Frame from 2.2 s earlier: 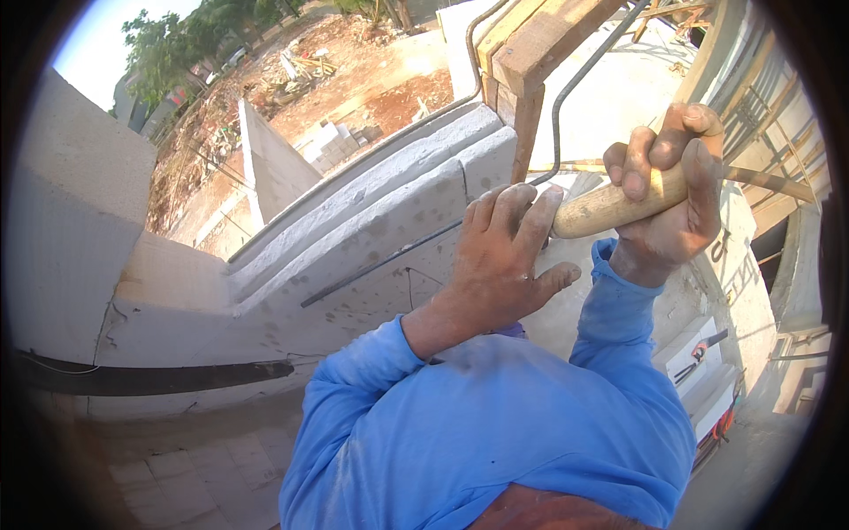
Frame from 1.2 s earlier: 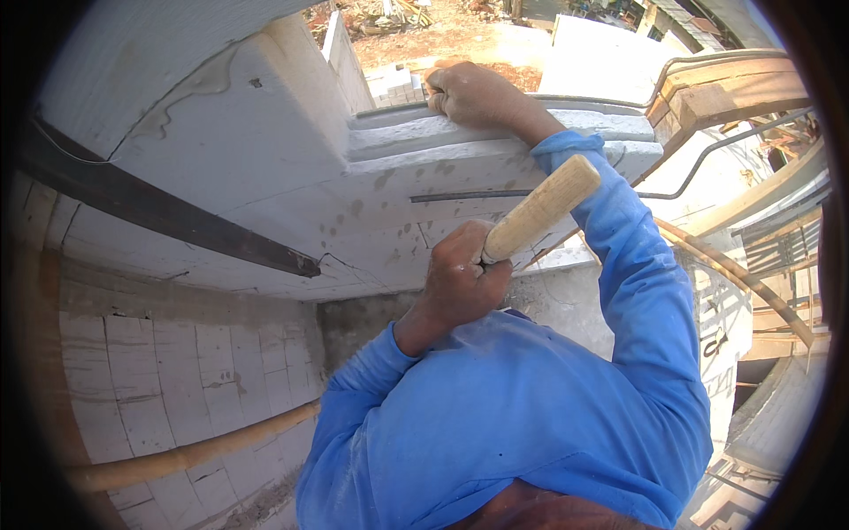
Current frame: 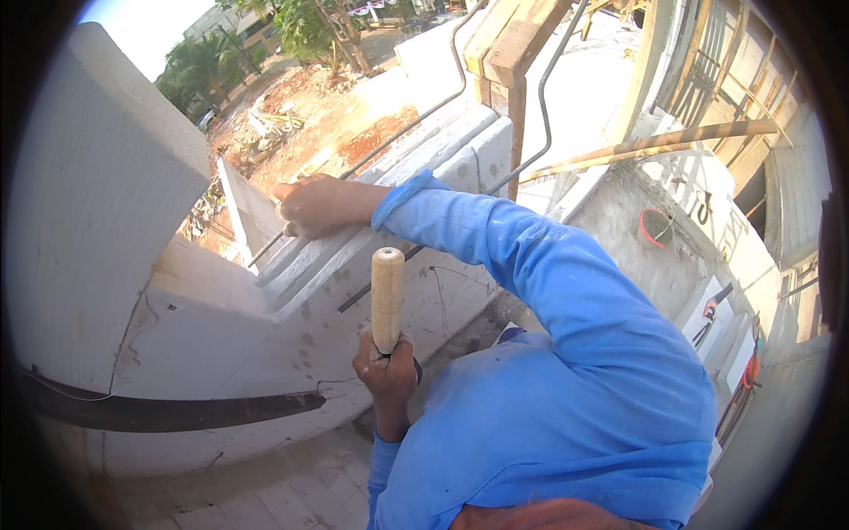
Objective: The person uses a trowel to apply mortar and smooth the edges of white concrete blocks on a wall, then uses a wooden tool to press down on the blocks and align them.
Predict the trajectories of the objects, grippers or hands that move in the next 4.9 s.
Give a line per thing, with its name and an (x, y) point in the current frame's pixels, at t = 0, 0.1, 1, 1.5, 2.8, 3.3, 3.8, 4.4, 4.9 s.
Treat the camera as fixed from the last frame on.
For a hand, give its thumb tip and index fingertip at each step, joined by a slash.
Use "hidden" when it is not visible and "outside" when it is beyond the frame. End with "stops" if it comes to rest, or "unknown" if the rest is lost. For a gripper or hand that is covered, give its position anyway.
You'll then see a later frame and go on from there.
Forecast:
trowel with wooden handle: (386, 325) (386, 326) (389, 331) (393, 330) (400, 326) (421, 318) (447, 291) (396, 270) (358, 157)
left hand: (401, 338)/(397, 338) (401, 339)/(398, 339) (406, 344)/(403, 342) (409, 343)/(404, 341) (414, 339)/(406, 337) (429, 334)/(427, 331) (446, 307)/(446, 305) (396, 284)/(388, 280) (349, 179)/(340, 175)
right hand: (293, 234)/(300, 220) (293, 232)/(300, 218) (302, 239)/(306, 224) (308, 237)/(308, 230) (308, 218)/(303, 210) (391, 110)/(394, 102) (397, 98)/(395, 95) (389, 106)/(389, 104) (394, 111)/(391, 101)

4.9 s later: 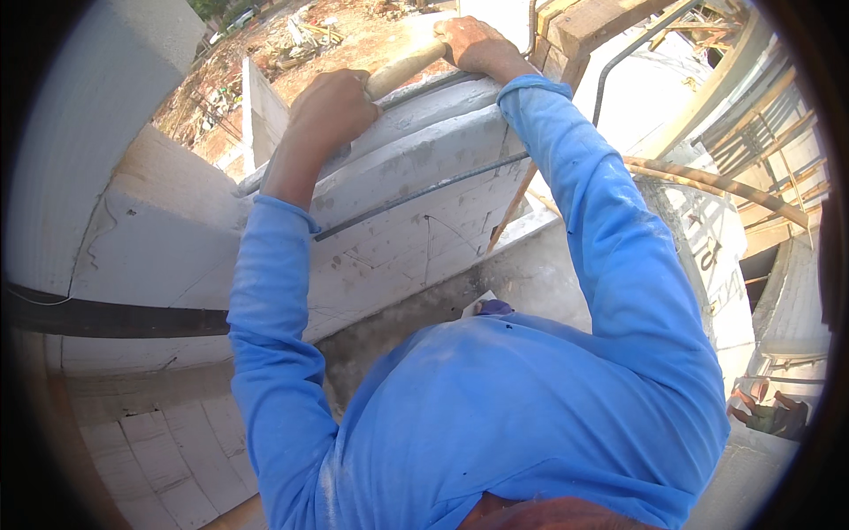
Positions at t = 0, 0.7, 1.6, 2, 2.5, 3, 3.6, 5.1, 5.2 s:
trowel with wooden handle: (385, 81) (388, 96) (471, 176) (433, 209) (416, 218) (385, 141) (426, 75) (424, 82) (424, 82)
bent steel rebar rod: (532, 48) (532, 48) (532, 48) (532, 48) (532, 48) (552, 59) (542, 62) (525, 52) (527, 52)
left hand: (368, 101)/(360, 95) (356, 109)/(358, 100) (442, 206)/(439, 184) (432, 225)/(426, 206) (423, 230)/(415, 218) (383, 166)/(371, 158) (398, 88)/(392, 84) (391, 101)/(391, 100) (390, 101)/(391, 100)
right hand: (439, 45)/(439, 35) (446, 42)/(446, 40) (468, 37)/(466, 37) (477, 67)/(471, 58) (450, 37)/(451, 37) outside outside outside outside

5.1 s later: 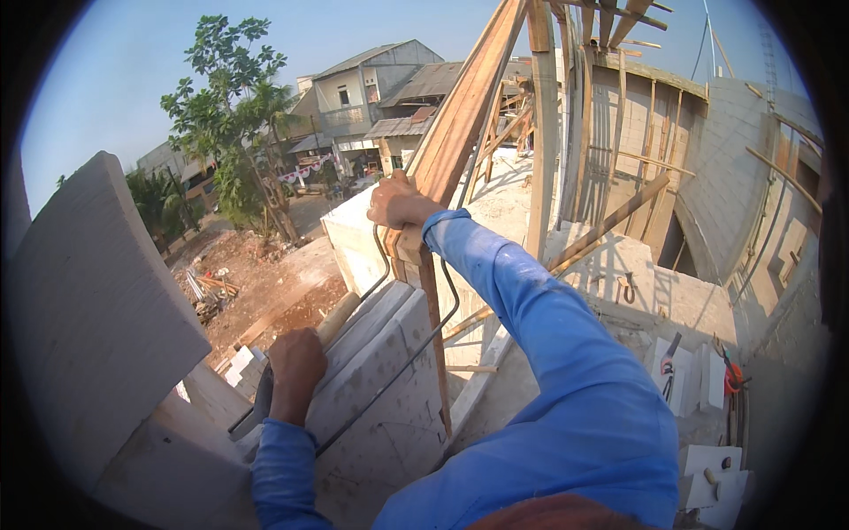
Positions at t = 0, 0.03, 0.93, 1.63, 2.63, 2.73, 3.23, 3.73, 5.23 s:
trowel with wooden handle: (330, 327) (330, 327) (329, 328) (320, 328) (306, 329) (309, 321) (280, 310) (271, 347) (298, 380)
left hand: (314, 349)/(313, 348) (313, 349)/(313, 348) (309, 346)/(311, 346) (305, 345)/(304, 345) (299, 349)/(294, 345) (301, 344)/(294, 341) (294, 319)/(285, 320) (293, 346)/(292, 351) (316, 372)/(318, 381)
right hand: (376, 214)/(388, 214) (377, 214)/(389, 215) (375, 189)/(373, 182) (378, 199)/(379, 197) (378, 210)/(371, 207) (380, 210)/(372, 207) (372, 208)/(370, 204) (376, 208)/(371, 204) (380, 207)/(377, 204)

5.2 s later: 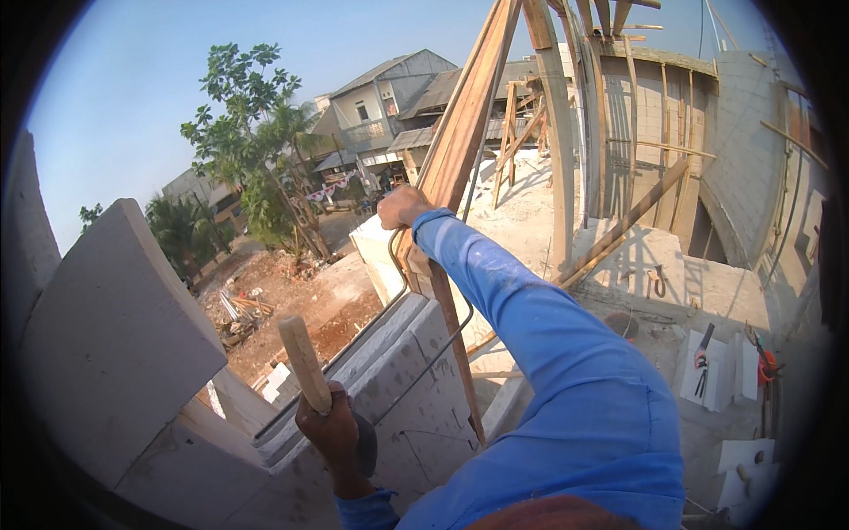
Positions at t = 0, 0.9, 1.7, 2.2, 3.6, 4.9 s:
trowel with wooden handle: (316, 390) (319, 397) (327, 400) (332, 397) (345, 420) (352, 397)
left hand: (333, 381)/(335, 390) (337, 386)/(339, 392) (343, 392)/(344, 395) (348, 392)/(349, 395) (358, 419)/(347, 416) (356, 410)/(350, 413)
right hand: (394, 221)/(391, 219) (395, 219)/(393, 217) (396, 219)/(395, 218) (395, 219)/(394, 218) (393, 215)/(394, 210) (432, 205)/(440, 197)

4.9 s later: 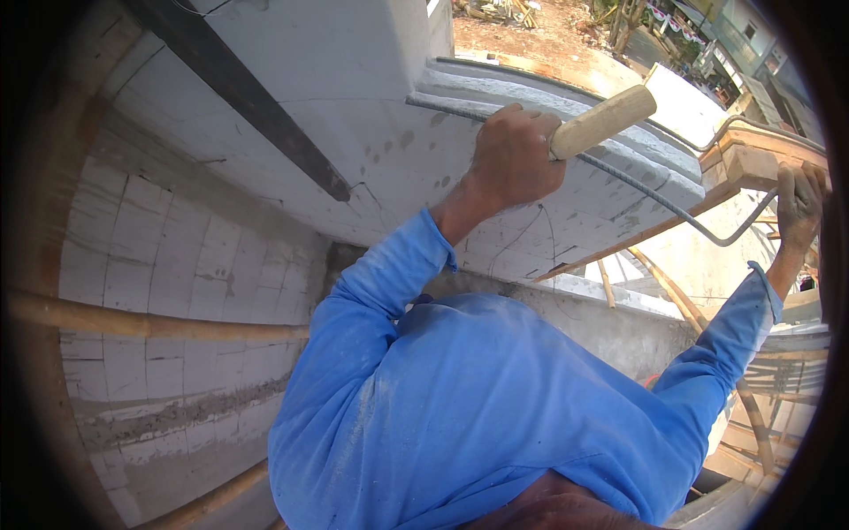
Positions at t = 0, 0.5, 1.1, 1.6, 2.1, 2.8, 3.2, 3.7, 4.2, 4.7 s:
trowel with wooden handle: (574, 136) (587, 135) (586, 116) (578, 123) (557, 120) (562, 124) (561, 112) (581, 79) (573, 92) (577, 93)
bent steel rebar rod: (723, 242) (733, 263) (728, 228) (713, 194) (705, 185) (701, 180) (701, 185) stops
left hand: (561, 148)/(555, 142) (564, 145)/(569, 135) (571, 136)/(569, 122) (563, 137)/(567, 116) (546, 130)/(538, 117) (546, 133)/(534, 123) (545, 121)/(537, 114) (567, 87)/(553, 82) (558, 90)/(554, 83) (551, 87)/(550, 86)
right hand: (786, 166)/(793, 174) (804, 174)/(813, 186) (789, 154)/(796, 165) (766, 136)/(773, 152) (748, 150)/(752, 146) (735, 104)/(727, 82) (735, 110)/(734, 106) (730, 139)/(737, 148) (736, 147)/(742, 150) (736, 153)/(744, 162)

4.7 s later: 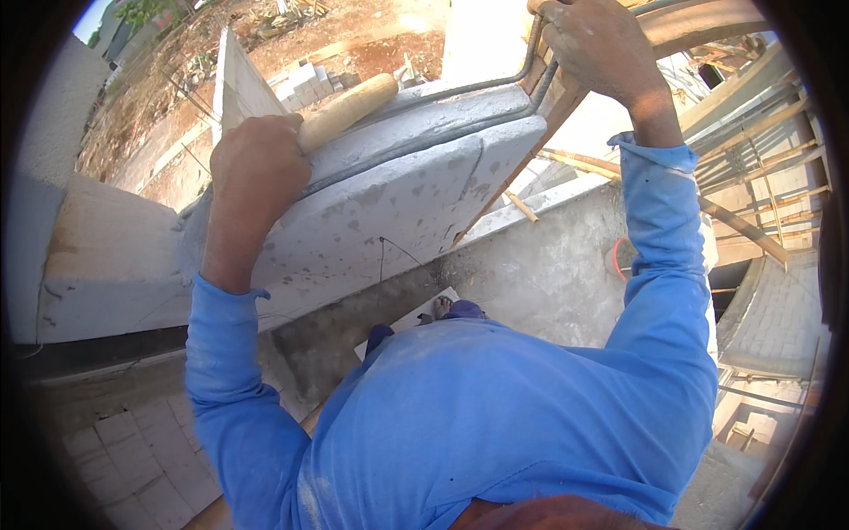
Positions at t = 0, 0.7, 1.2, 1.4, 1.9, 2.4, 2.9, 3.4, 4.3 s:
trowel with wooden handle: (321, 126) (321, 118) (372, 35) (397, 84) (415, 93) (399, 88) (476, 230) (481, 304) (405, 305)
bent steel rebar rod: (533, 109) (533, 105) (522, 97) (517, 98) (525, 106) (515, 96) (534, 109) stops
left hand: (287, 150)/(291, 142) (301, 143)/(293, 127) (357, 68)/(341, 60) (386, 104)/(376, 90) (383, 109)/(371, 100) (370, 100)/(361, 97) (476, 245)/(469, 235) (483, 303)/(495, 290) (412, 318)/(412, 311)
right hand: (554, 44)/(571, 46) (559, 12)/outside (555, 8)/outside (549, 5)/outside (545, 3)/outside outside (532, 287)/(510, 203) (477, 304)/(479, 284) (476, 402)/(485, 390)

